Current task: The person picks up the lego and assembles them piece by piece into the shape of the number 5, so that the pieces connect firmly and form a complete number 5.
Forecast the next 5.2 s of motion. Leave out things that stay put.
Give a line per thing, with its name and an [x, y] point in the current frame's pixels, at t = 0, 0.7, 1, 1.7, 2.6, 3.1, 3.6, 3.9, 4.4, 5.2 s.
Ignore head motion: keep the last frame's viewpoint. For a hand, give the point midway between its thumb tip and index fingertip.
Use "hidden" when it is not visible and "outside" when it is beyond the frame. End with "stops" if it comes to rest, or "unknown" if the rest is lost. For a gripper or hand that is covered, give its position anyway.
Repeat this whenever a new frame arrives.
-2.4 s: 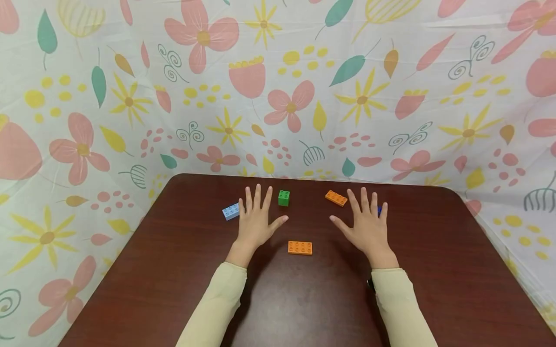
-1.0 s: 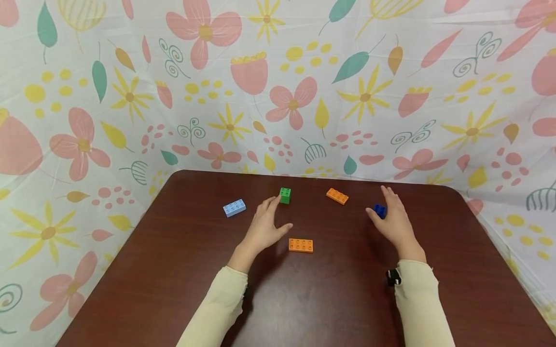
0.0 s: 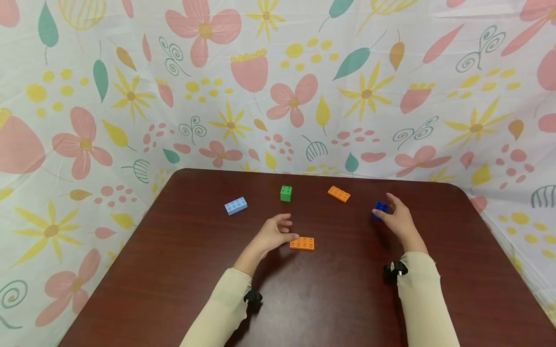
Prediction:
dark blue square lego brick: [381, 210] [379, 210] [379, 210] [377, 207] [356, 205] [341, 210] [331, 218] [325, 224] [316, 232] [311, 239]
left hand: [304, 226] [303, 238] [305, 241] stops
right hand: [390, 201] [392, 209] [393, 209] [391, 206] [372, 204] [355, 209] [345, 218] [337, 223] [329, 230] [323, 237]

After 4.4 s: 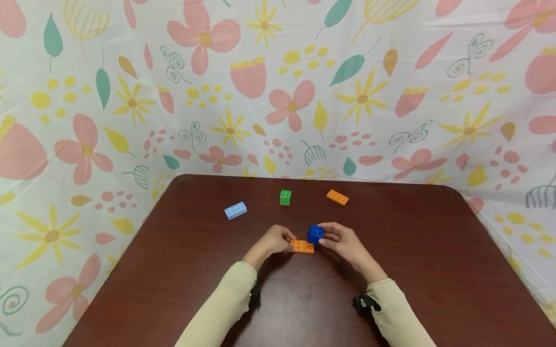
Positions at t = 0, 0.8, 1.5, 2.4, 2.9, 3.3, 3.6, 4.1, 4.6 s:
left hand: [304, 246] [304, 247] [304, 247] [304, 247] [304, 247] [304, 247] [304, 247] [304, 246] [296, 228]
right hand: [328, 232] [322, 239] [322, 240] [322, 240] [319, 240] [320, 240] [320, 241] [320, 240] [322, 235]

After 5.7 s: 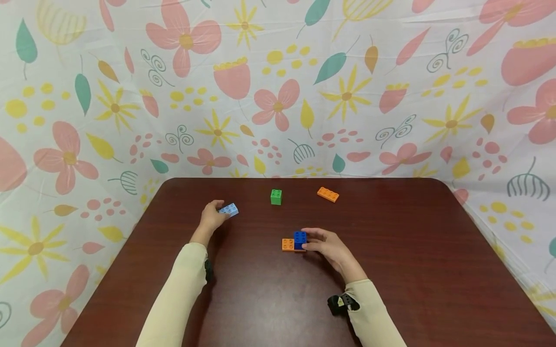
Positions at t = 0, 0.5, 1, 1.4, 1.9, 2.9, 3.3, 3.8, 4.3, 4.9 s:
light blue long lego brick: [228, 210] [229, 211] [234, 212] [242, 213] [251, 214] [275, 225] [282, 229] [286, 232] [290, 234] [292, 235]
left hand: [235, 207] [237, 211] [242, 212] [249, 213] [260, 215] [285, 225] [293, 230] [295, 234] [299, 237] [300, 238]

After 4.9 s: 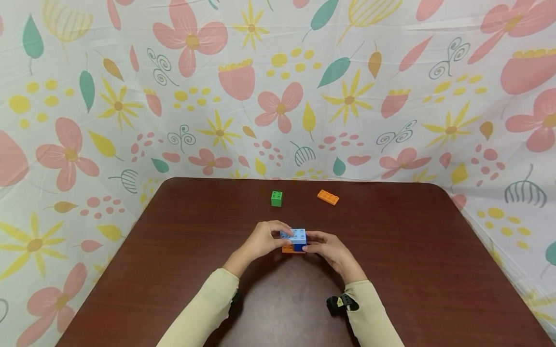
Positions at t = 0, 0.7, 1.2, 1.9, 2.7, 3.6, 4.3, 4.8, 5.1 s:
left hand: [301, 240] [303, 240] [303, 241] [303, 240] [303, 240] [303, 233] [293, 217] [280, 200] [280, 196]

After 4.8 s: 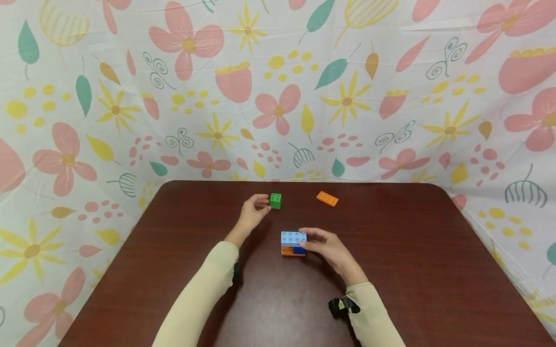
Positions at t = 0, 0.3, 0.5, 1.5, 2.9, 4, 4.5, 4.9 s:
green square lego brick: [275, 200] [275, 200] [275, 200] [277, 201] [277, 208] [284, 219] [284, 225] [283, 228]
left hand: [279, 202] [278, 198] [280, 195] [284, 200] [284, 207] [290, 217] [291, 223] [290, 226]

